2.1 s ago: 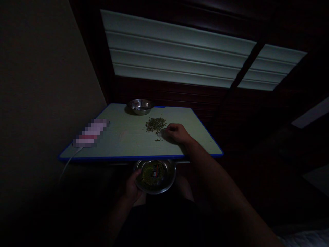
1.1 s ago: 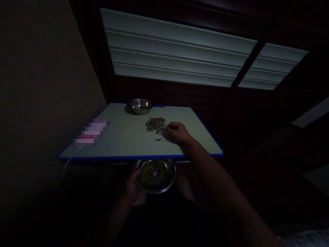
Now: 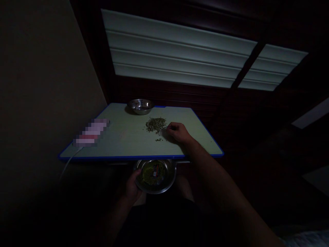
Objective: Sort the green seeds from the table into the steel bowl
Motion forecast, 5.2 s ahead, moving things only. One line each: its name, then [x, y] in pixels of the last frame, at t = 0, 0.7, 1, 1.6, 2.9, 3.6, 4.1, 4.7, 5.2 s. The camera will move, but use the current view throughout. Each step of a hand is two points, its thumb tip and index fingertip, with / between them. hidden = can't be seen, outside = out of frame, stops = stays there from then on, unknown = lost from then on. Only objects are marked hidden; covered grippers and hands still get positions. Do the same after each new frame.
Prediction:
clear plastic spoon: [163, 130] [163, 131] [163, 132] [161, 131] [170, 136] [156, 144] [152, 149] [150, 141] [166, 124]
small cluster of green seeds: [158, 141] [158, 141] [158, 141] [158, 141] [162, 146] [157, 150] [155, 156] hidden hidden
right hand: [167, 130]/[168, 132] [168, 131]/[168, 132] [167, 131]/[167, 133] [165, 132]/[165, 133] [171, 139]/[172, 134] [159, 148]/[159, 143] [156, 154]/[155, 148] [159, 144]/[159, 139] [169, 124]/[170, 124]

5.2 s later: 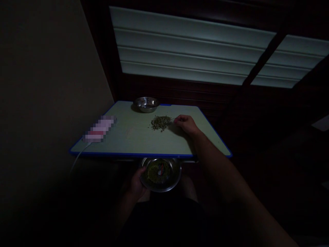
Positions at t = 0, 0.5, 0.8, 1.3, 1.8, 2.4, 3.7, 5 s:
clear plastic spoon: [171, 123] [165, 129] [168, 127] [167, 127] [167, 126] [167, 128] stops
right hand: [174, 123]/[175, 123] [167, 132]/[169, 132] [171, 129]/[173, 129] stops

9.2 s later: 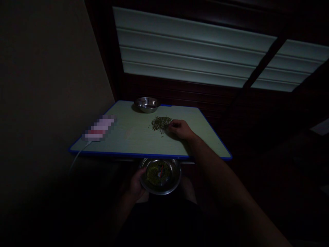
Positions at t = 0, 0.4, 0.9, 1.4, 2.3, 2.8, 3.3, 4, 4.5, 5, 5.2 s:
clear plastic spoon: [166, 128] [165, 131] [167, 128] [167, 127] [163, 131] [160, 132] [160, 138] [162, 142] [154, 149] [174, 123] [172, 123]
small cluster of green seeds: [162, 137] [162, 137] [162, 137] [162, 137] [162, 137] [162, 137] [162, 142] [164, 149] hidden hidden hidden
right hand: [168, 128]/[169, 129] [169, 131]/[170, 131] [169, 129]/[170, 130] [168, 128]/[169, 130] [168, 131]/[168, 131] [165, 131]/[165, 132] [163, 138]/[163, 138] [165, 144]/[167, 144] [159, 152]/[161, 151] [177, 122]/[179, 120] [178, 124]/[177, 124]

